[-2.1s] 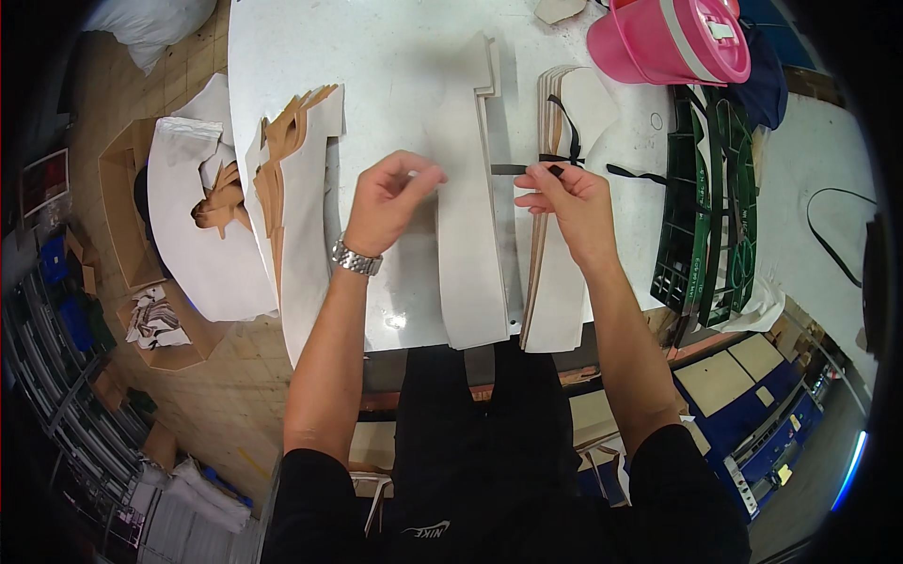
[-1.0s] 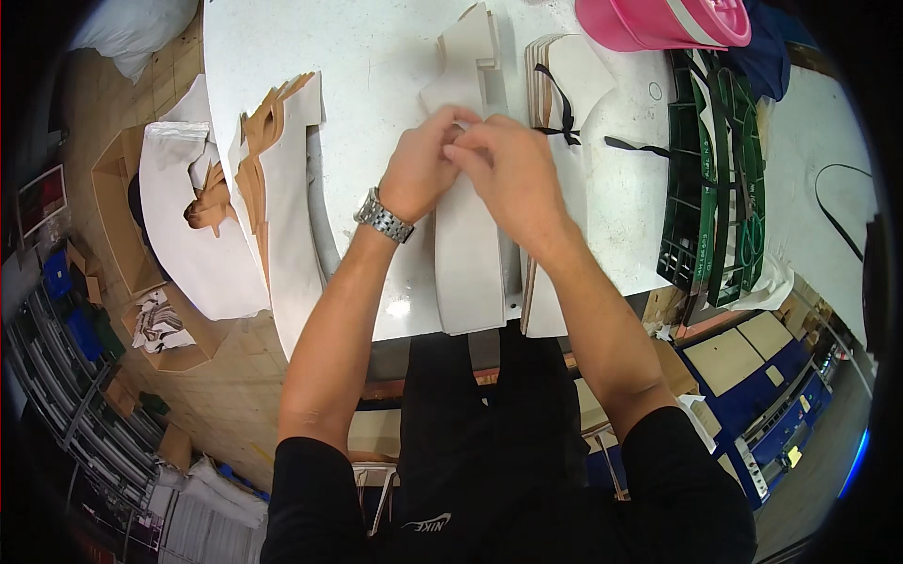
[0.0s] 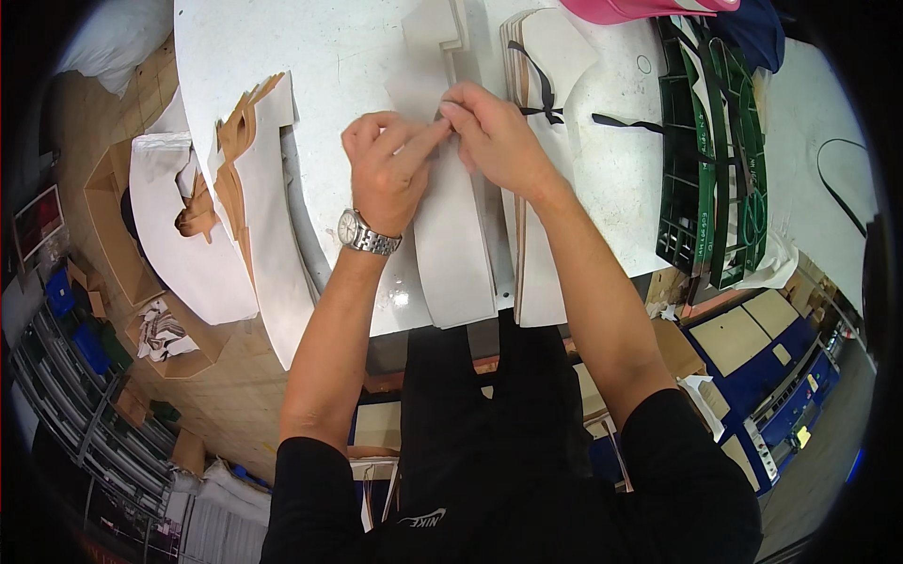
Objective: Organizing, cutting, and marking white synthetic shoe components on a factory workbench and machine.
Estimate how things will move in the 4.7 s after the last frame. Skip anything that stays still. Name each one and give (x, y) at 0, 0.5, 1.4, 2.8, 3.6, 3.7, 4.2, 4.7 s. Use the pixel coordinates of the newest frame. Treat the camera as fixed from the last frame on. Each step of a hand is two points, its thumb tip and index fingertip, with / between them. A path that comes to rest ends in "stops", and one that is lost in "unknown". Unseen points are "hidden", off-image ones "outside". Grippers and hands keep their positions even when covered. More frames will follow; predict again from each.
black ribbon tie: (443, 116) (440, 137) (451, 122) (441, 119) (441, 122) (450, 115) (441, 104) (434, 101)
left hand: (420, 147)/(444, 124) (434, 117)/(423, 134) (430, 115)/(435, 124) (448, 120)/(445, 120) (439, 115)/(435, 116) (436, 119)/(433, 117) (433, 123)/(430, 110) (418, 126)/(428, 106)
right hand: (447, 107)/(447, 115) (444, 135)/(456, 124) (472, 81)/(472, 95) (467, 135)/(468, 128) (487, 161)/(488, 158) (510, 87)/(513, 86) (468, 131)/(472, 125) (448, 128)/(444, 118)

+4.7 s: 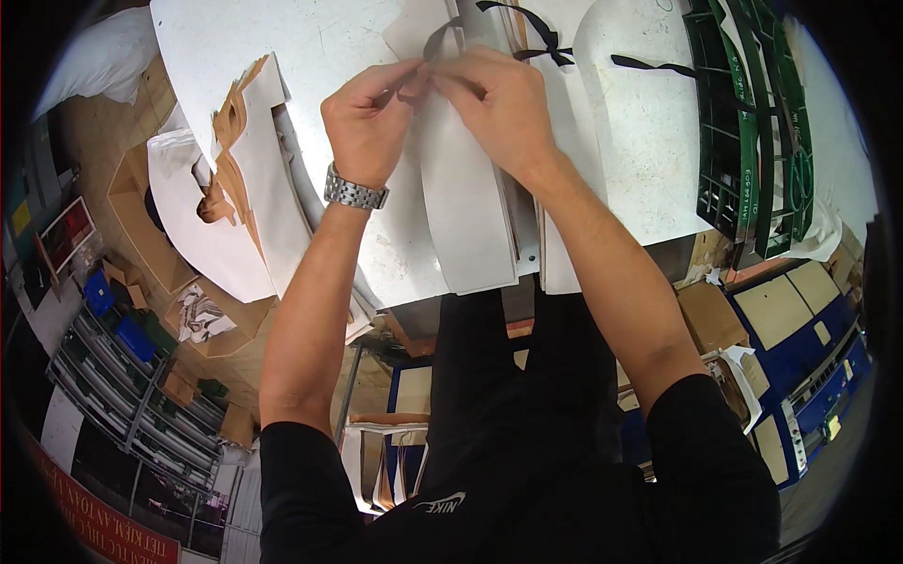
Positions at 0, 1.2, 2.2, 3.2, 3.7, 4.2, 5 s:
black ribbon tie: (430, 56) (421, 64) (452, 76) stops
stack of white shoe pieces: (457, 155) (457, 155) (462, 139) hidden hidden hidden (463, 119)
tied bundle of white shoe pieces: (576, 134) (576, 134) (532, 130) hidden hidden hidden (544, 151)
left hand: (412, 84)/(420, 62) (415, 71)/(410, 79) (448, 183)/(417, 149) (570, 273)/(563, 230) (587, 426)/(567, 407) (571, 391)/(571, 370) (579, 493)/(597, 481)
right hand: (442, 82)/(437, 73) (464, 97)/(460, 91) (548, 168)/(571, 137) outside outside (593, 552)/(596, 552) (614, 548)/(619, 546)

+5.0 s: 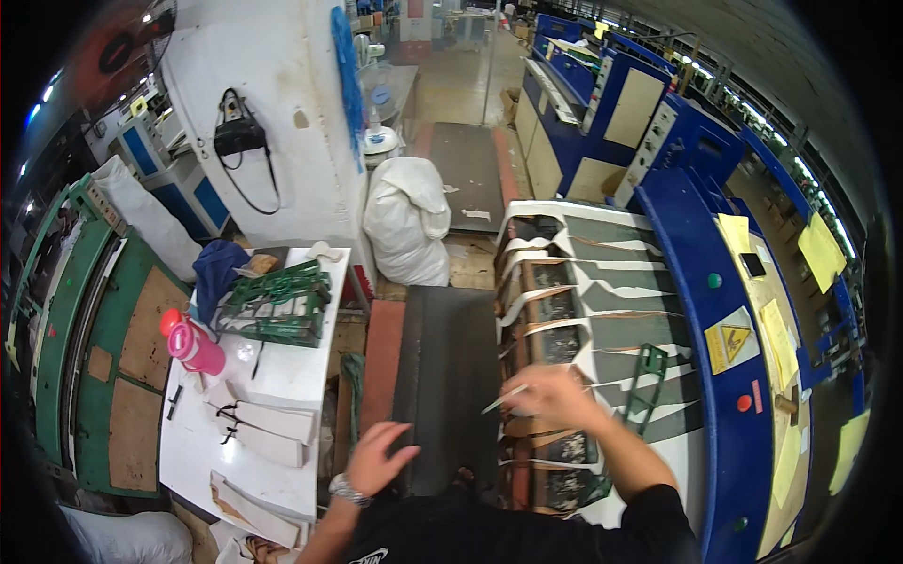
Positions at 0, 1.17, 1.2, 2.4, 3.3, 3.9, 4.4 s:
green striped pen: (505, 398) (242, 377) (240, 376) (268, 403) (269, 404) (268, 402) (263, 394)
left hand: (406, 450)/(397, 433) (257, 415)/(248, 406) (255, 411)/(245, 401) (256, 406)/(238, 398) stops
right hand: (524, 397)/(522, 389) (233, 382)/(234, 380) (230, 382)/(230, 380) (262, 413)/(260, 411) stops

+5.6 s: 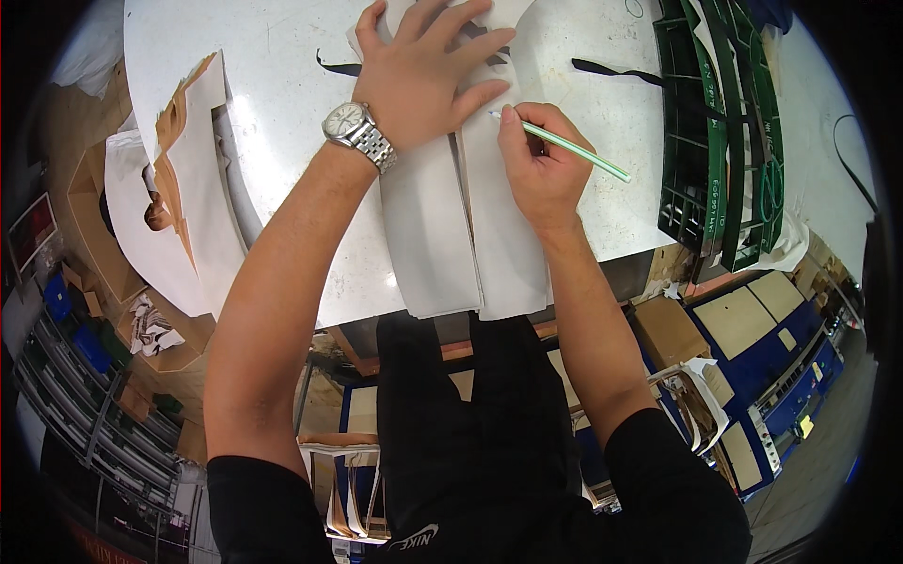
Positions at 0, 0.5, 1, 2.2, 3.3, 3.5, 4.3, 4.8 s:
green striped pen: (563, 145) (606, 206) (551, 426) (602, 209) (568, 147) (567, 152) (562, 155) (576, 160)
right hand: (503, 115)/(511, 119) (555, 165)/(558, 169) (544, 420)/(545, 420) (563, 181)/(570, 170) (509, 114)/(516, 119) stops

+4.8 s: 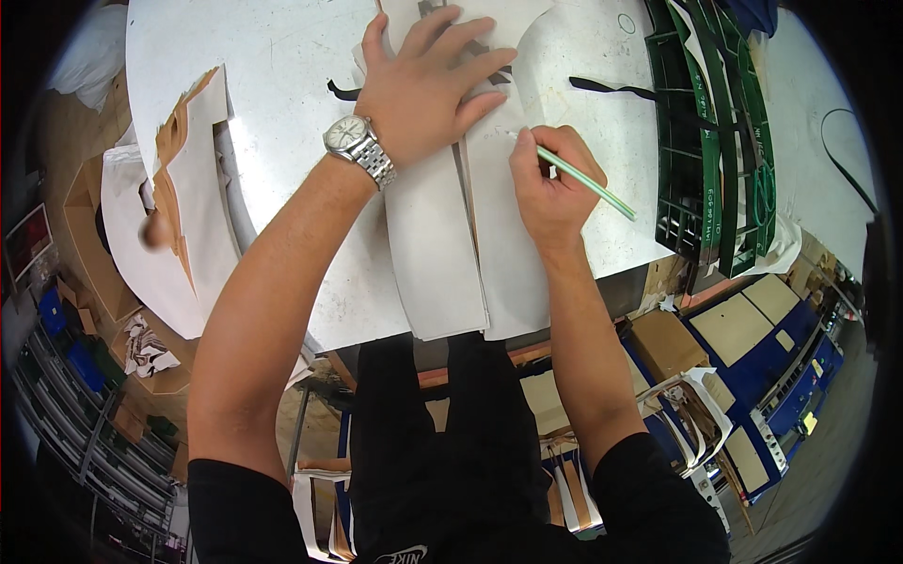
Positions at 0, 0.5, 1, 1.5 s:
green striped pen: (578, 176) (590, 185) (556, 190) (565, 192)
left hand: (495, 95)/(512, 57) (493, 108)/(501, 55) (490, 127)/(502, 52) (493, 123)/(512, 51)
right hand: (513, 136)/(520, 139) (532, 145)/(539, 151) (500, 158)/(508, 160) (508, 156)/(516, 160)

